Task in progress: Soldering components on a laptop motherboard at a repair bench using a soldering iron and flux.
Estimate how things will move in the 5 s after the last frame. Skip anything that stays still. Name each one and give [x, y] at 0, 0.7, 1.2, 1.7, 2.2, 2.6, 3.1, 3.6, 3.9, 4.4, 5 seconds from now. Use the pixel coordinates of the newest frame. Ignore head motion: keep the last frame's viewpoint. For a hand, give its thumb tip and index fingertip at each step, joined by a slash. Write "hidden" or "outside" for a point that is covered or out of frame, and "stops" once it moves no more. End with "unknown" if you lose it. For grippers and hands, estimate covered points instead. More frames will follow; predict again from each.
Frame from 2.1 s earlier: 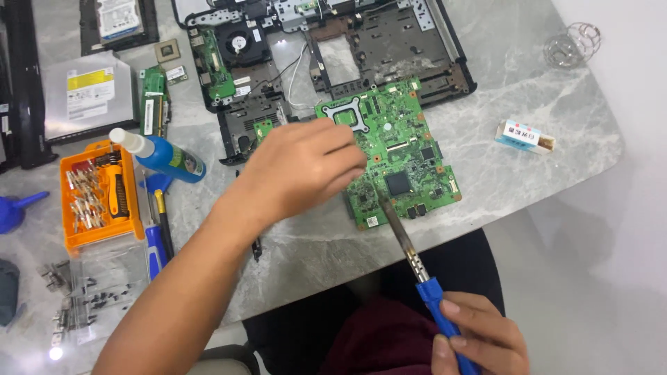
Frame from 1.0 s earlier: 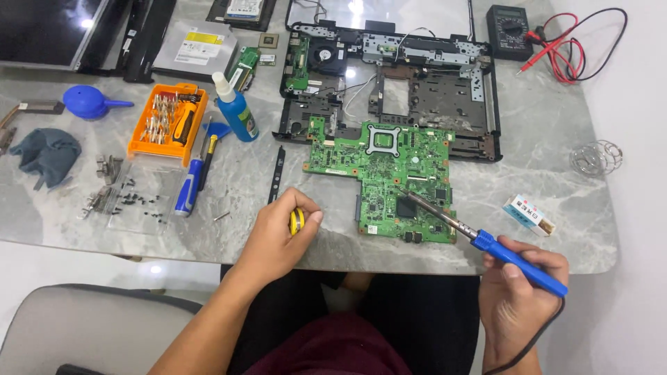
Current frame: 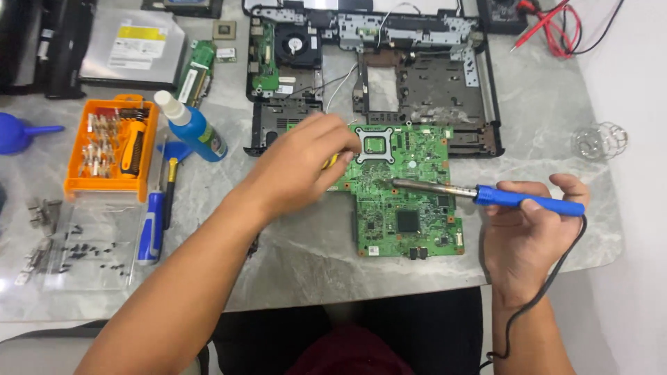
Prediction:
blue-handled soldering iron: [485, 195] [473, 193] [471, 193] [473, 190] [477, 186] [475, 187] stops
small yellow solder wire spool: [331, 160] hidden hidden [332, 170] [316, 152] stops
left hand: [349, 157]/[354, 154] [347, 167]/[347, 166] [347, 165]/[346, 166] [344, 164]/[345, 165] [328, 141]/[326, 146] stops
right hand: [526, 205]/[556, 184] [510, 199]/[535, 192] [505, 198]/[527, 194] [509, 186]/[527, 188] [523, 176]/[528, 192] [519, 174]/[527, 192] [517, 176]/[524, 194] [516, 176]/[525, 194] [515, 176]/[524, 194] [512, 181]/[523, 193] [512, 183]/[527, 191]

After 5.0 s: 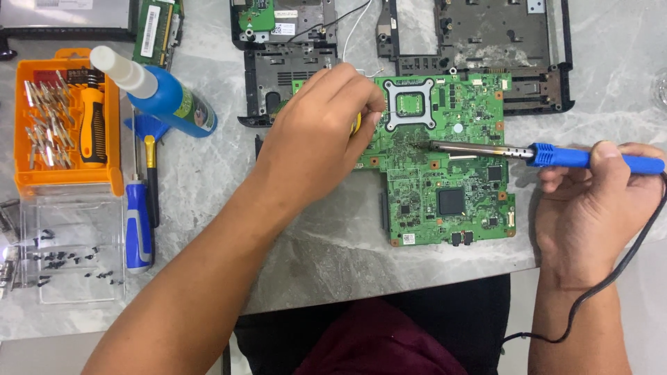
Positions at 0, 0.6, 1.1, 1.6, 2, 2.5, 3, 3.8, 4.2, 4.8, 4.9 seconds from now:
blue-handled soldering iron: [541, 154] [556, 165] [549, 162] [546, 159] [548, 160] [551, 158] [556, 159] [554, 158] [549, 158] [529, 242] [512, 242]
small yellow solder wire spool: [355, 124] hidden hidden hidden hidden [377, 148] hidden hidden hidden hidden hidden
left hand: [368, 108]/[369, 115] [391, 140]/[392, 140] [390, 140]/[392, 140] [393, 139]/[394, 140] [394, 140]/[393, 140] [391, 135]/[392, 139] [396, 138]/[396, 142] [399, 139]/[398, 141] [400, 133]/[399, 138] [396, 135]/[394, 142] [399, 138]/[396, 144]
right hand: [601, 147]/[620, 157] [612, 164]/[629, 165] [605, 161]/[625, 168] [618, 148]/[625, 163] [618, 148]/[623, 168] [621, 148]/[626, 166] [625, 153]/[633, 164] [624, 153]/[631, 166] [619, 152]/[630, 164] [572, 307]/[602, 317] [542, 307]/[574, 321]

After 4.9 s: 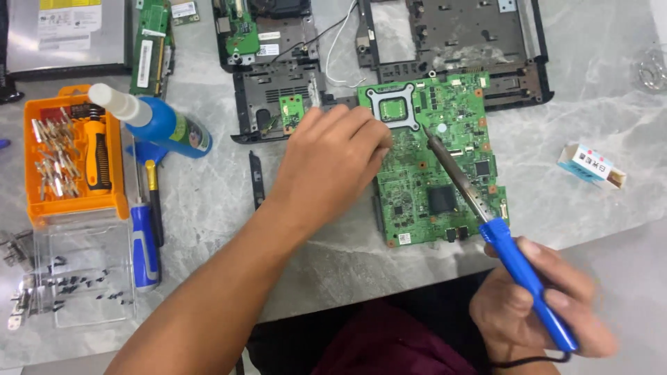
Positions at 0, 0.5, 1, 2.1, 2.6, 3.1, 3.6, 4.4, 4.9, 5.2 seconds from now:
blue-handled soldering iron: [496, 233] [476, 237] [472, 242] [472, 241] [472, 240] [472, 241] [476, 239] [481, 237] stops
right hand: [527, 294]/[562, 305] [499, 300]/[528, 307] [494, 308]/[524, 311] [496, 302]/[522, 311] [496, 309]/[524, 310] [495, 309]/[524, 310] [502, 299]/[534, 308] [514, 301]/[544, 306] [528, 303]/[554, 302] [529, 303]/[553, 302]

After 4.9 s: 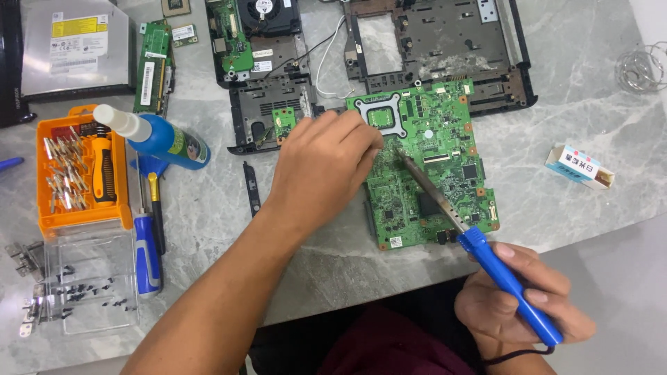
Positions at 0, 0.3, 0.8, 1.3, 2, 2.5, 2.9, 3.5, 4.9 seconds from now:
blue-handled soldering iron: [473, 241] [471, 241] [465, 241] [463, 240] [463, 242] [463, 243] [458, 244] [443, 251] [446, 250]
left hand: [371, 141]/[373, 148] [367, 142]/[368, 150] [355, 152]/[361, 156] stops
right hand: [512, 299]/[540, 299] [513, 300]/[539, 299] [506, 297]/[531, 300] [496, 291]/[526, 302] [498, 295]/[531, 301] [499, 300]/[529, 302] [489, 295]/[524, 306] [462, 291]/[492, 315] [467, 293]/[497, 314]

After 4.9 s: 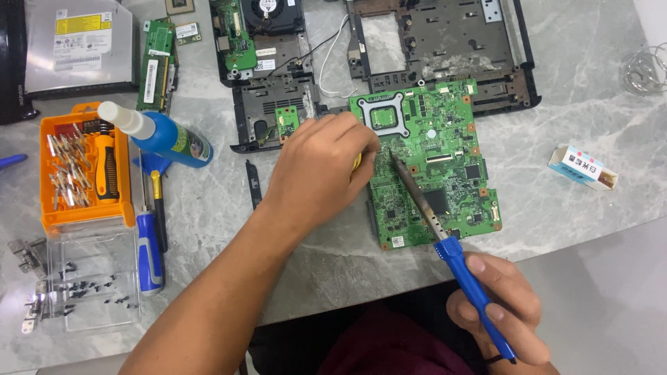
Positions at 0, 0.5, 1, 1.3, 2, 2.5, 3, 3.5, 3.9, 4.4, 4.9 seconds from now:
right hand: [470, 293]/[500, 313] [476, 294]/[502, 314] [477, 296]/[503, 311] [477, 296]/[507, 313] [467, 294]/[495, 315] [476, 295]/[505, 319] [469, 299]/[500, 319] [478, 300]/[505, 313] [473, 304]/[504, 316] [478, 302]/[507, 316] [460, 306]/[492, 321]

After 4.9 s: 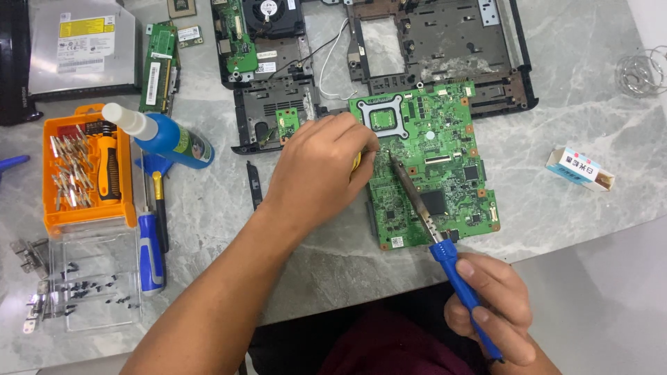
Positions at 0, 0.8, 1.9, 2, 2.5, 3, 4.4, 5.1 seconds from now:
right hand: [458, 305]/[489, 320] [471, 312]/[495, 317] [470, 313]/[494, 316] [470, 312]/[495, 316] [477, 318]/[498, 316] [473, 315]/[496, 316] stops

